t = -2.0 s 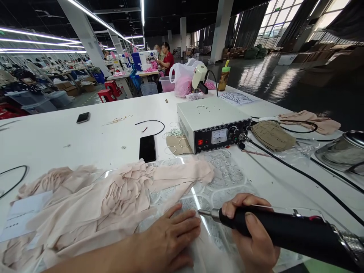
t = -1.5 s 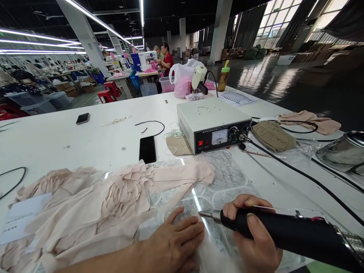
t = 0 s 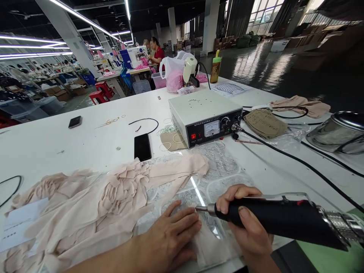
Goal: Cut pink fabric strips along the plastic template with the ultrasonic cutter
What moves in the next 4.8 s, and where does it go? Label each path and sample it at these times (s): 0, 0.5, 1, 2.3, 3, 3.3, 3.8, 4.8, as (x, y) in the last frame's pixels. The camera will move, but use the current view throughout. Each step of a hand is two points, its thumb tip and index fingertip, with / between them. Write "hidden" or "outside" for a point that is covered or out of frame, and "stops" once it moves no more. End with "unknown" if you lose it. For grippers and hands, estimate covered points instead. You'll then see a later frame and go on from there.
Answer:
black handheld ultrasonic cutter: (276, 218) (278, 218) (276, 217) (288, 230) (292, 234) outside outside (334, 264)
left hand: (200, 257)/(203, 226) (203, 255)/(205, 232) (203, 259)/(206, 235) outside/(209, 239) (204, 267)/(209, 239) (205, 265)/(208, 239) (205, 264)/(210, 243) (202, 262)/(209, 243)
right hand: (243, 204)/(239, 199) (244, 203)/(241, 199) (242, 201)/(240, 197) (262, 218)/(256, 216) (264, 219)/(258, 215) (316, 264)/(297, 255) (319, 265)/(298, 251) (305, 245)/(290, 234)

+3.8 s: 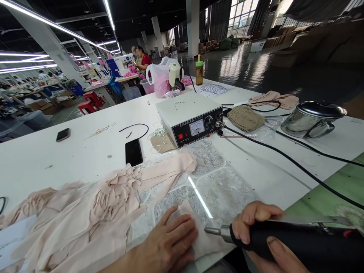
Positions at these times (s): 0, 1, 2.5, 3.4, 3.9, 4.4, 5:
black handheld ultrasonic cutter: (296, 244) (284, 227) hidden (243, 207) (245, 207) (245, 212) (244, 219)
pale pink fabric strip: (196, 239) (196, 237) (186, 236) (190, 234) (191, 235) stops
left hand: (195, 254)/(199, 235) (193, 253)/(199, 234) (187, 242)/(190, 239) (192, 236)/(193, 224) (190, 234)/(194, 225) (187, 234)/(192, 229) (188, 235)/(193, 226)
right hand: (274, 230)/(261, 223) (265, 217)/(255, 211) unknown

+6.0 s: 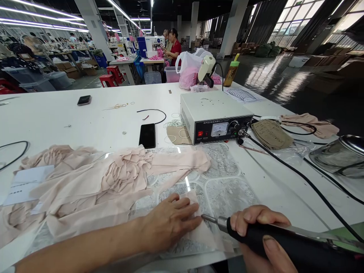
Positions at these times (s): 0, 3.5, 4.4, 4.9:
black handheld ultrasonic cutter: (290, 245) hidden hidden (301, 272)
pale pink fabric strip: (193, 230) (166, 220) (164, 219) (165, 216)
left hand: (191, 225)/(199, 221) (200, 246)/(215, 239) (200, 247)/(216, 239) (203, 250)/(215, 239)

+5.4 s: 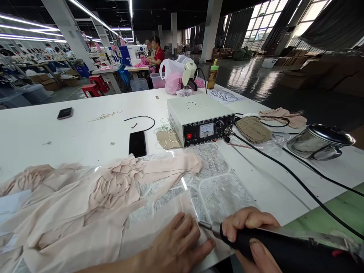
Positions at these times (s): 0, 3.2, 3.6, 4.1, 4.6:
black handheld ultrasonic cutter: (287, 250) (238, 260) stops
pale pink fabric strip: (159, 227) outside (114, 236) (118, 233) (90, 268)
left hand: (203, 250)/(215, 240) outside (78, 243)/(84, 242) (97, 237)/(101, 229) (99, 251)/(108, 242)
right hand: (255, 234)/(254, 233) outside/(137, 272) (124, 217)/(132, 210) (127, 213)/(134, 204) (96, 241)/(109, 237)

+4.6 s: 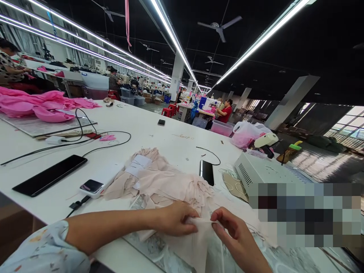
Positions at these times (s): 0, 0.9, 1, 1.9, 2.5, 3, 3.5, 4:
pale pink fabric strip: (191, 239) (170, 194) (166, 178) stops
pale pink fabric strip: hidden hidden (230, 204) (240, 207) (252, 232) outside outside (239, 270)
left hand: (192, 232)/(197, 231) (192, 189)/(194, 193) (208, 200)/(211, 203) (239, 199)/(238, 193) (226, 224)/(222, 231) (212, 262)/(215, 258) (227, 268)/(238, 266) (227, 266)/(249, 263)
right hand: (211, 223)/(214, 228) (241, 193)/(242, 189) (250, 206)/(251, 204) (257, 221)/(260, 212) (268, 257)/(261, 249) outside/(246, 267) outside/(268, 271) outside/(267, 267)

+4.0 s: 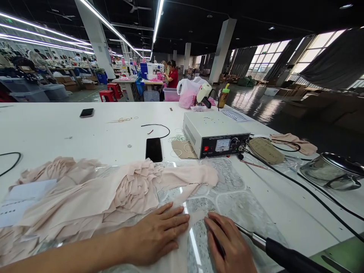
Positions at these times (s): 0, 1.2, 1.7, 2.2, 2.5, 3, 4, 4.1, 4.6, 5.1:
black handheld ultrasonic cutter: (296, 261) (296, 261) (297, 256) (299, 252) (290, 227) (278, 215) (280, 218) (279, 218) (258, 213) (257, 213)
pale pink fabric strip: (179, 249) (177, 249) (177, 251) (176, 255) (173, 256) (172, 253) (173, 254) (173, 255) (172, 259) (170, 260)
left hand: (174, 245)/(192, 227) (174, 243)/(191, 230) (173, 244)/(189, 232) (175, 243)/(190, 232) (177, 244)/(189, 233) (178, 244)/(188, 232) (177, 243)/(190, 232) (177, 243)/(189, 233) stops

